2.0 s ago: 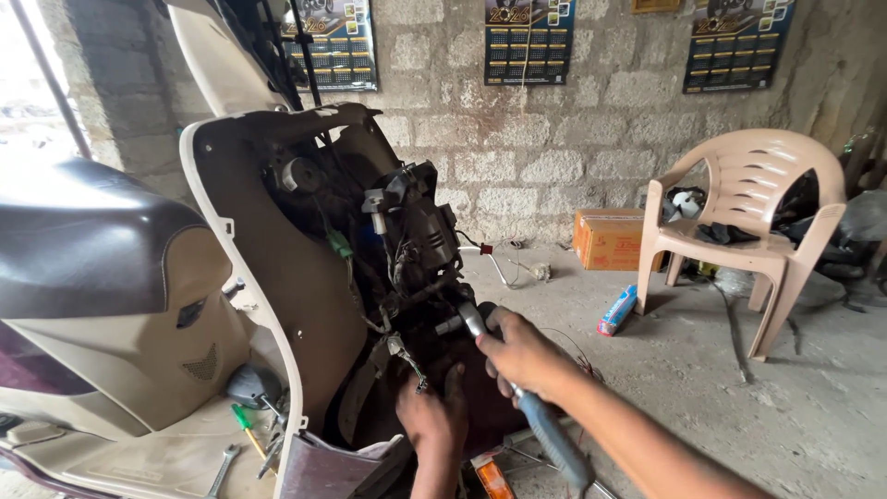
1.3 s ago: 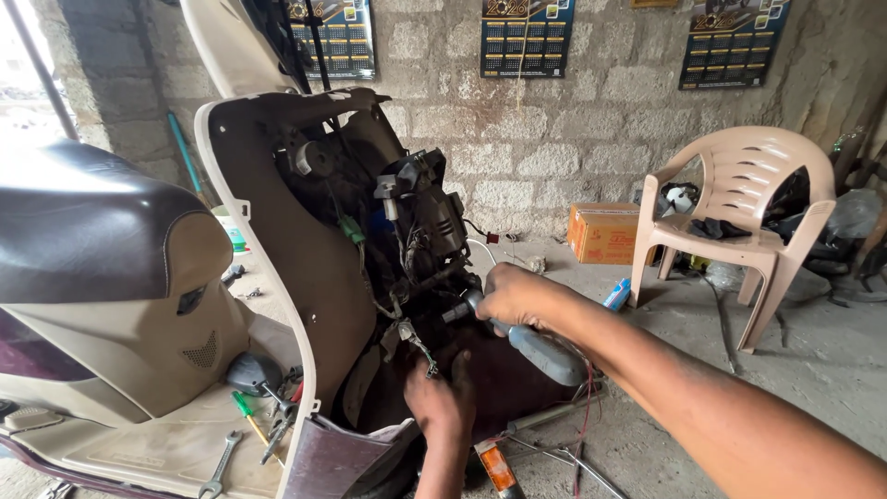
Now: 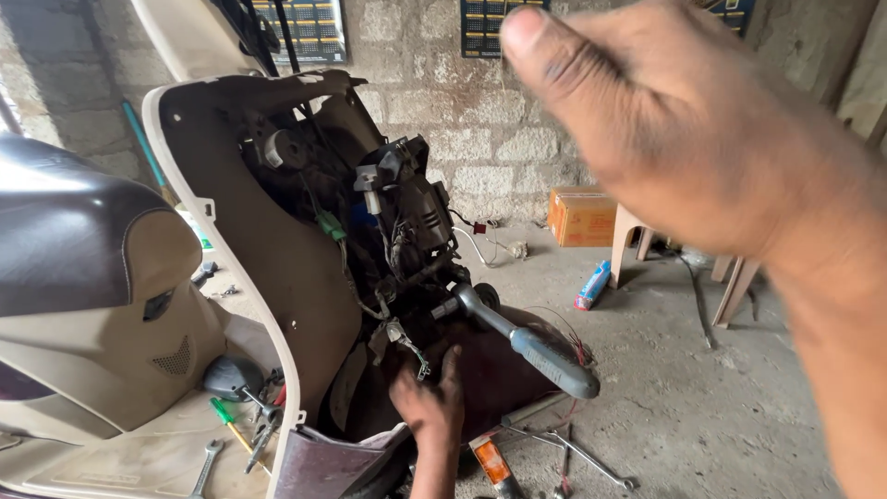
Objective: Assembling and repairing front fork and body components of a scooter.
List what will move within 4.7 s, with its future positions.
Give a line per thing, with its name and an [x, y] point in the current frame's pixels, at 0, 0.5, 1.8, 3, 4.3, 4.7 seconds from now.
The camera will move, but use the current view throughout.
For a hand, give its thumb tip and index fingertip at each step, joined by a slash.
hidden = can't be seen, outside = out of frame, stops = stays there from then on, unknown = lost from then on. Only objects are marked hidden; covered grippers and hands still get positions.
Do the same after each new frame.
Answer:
ratchet wrench with blue-grey handle: [523, 341] [518, 332] [511, 320] [525, 342] [519, 371] [520, 340]
left hand: [459, 356]/[410, 367] [453, 370]/[412, 376] [510, 403]/[485, 395] [508, 411]/[478, 399] [510, 411]/[493, 399] [514, 402]/[490, 386]
right hand: [510, 121]/[562, 159] [494, 343]/[520, 332] [453, 307]/[511, 318] [538, 280]/[520, 159] [506, 380]/[517, 352] [523, 362]/[521, 343]

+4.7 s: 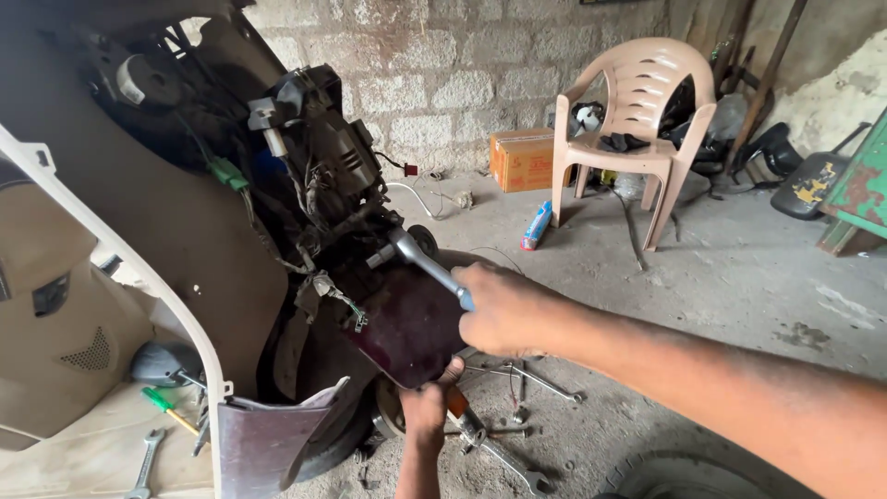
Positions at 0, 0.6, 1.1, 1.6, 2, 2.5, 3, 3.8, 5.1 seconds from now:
ratchet wrench with blue-grey handle: [466, 297] [467, 330] [474, 298] [498, 318] [482, 286] [468, 334] [475, 287] [473, 298] [482, 320]
left hand: [462, 361]/[436, 346] [463, 368]/[447, 362] [462, 368]/[438, 353] [468, 375]/[446, 362] [468, 372]/[444, 365] [472, 378]/[451, 369] [472, 371]/[446, 357] [470, 380]/[443, 368] [468, 394]/[445, 379]
right hand: [469, 320]/[467, 300] [463, 349]/[463, 291] [479, 323]/[461, 290] [485, 336]/[471, 276] [487, 311]/[459, 276] [471, 355]/[464, 297] [480, 311]/[461, 292] [469, 328]/[460, 288] [480, 355]/[460, 321]

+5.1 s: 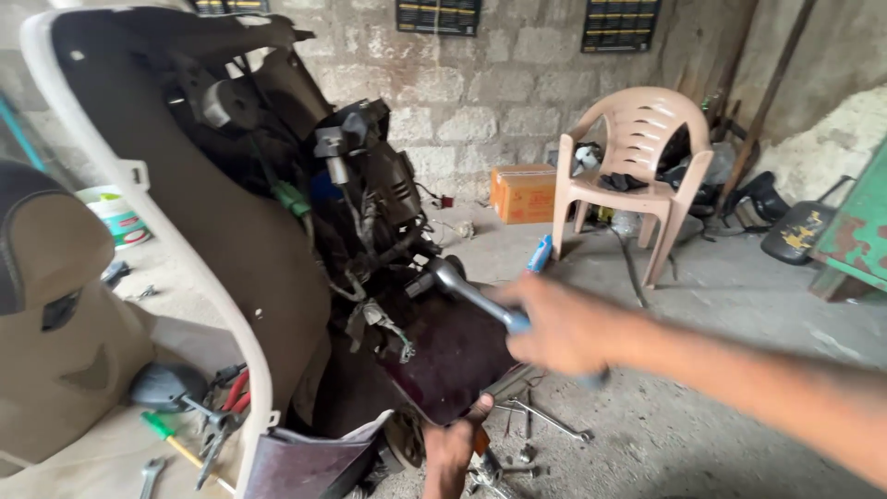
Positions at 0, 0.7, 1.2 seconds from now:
ratchet wrench with blue-grey handle: [513, 320] [507, 289] [498, 354]
right hand: [517, 351]/[494, 320] [504, 323]/[481, 285] [495, 377]/[480, 313]

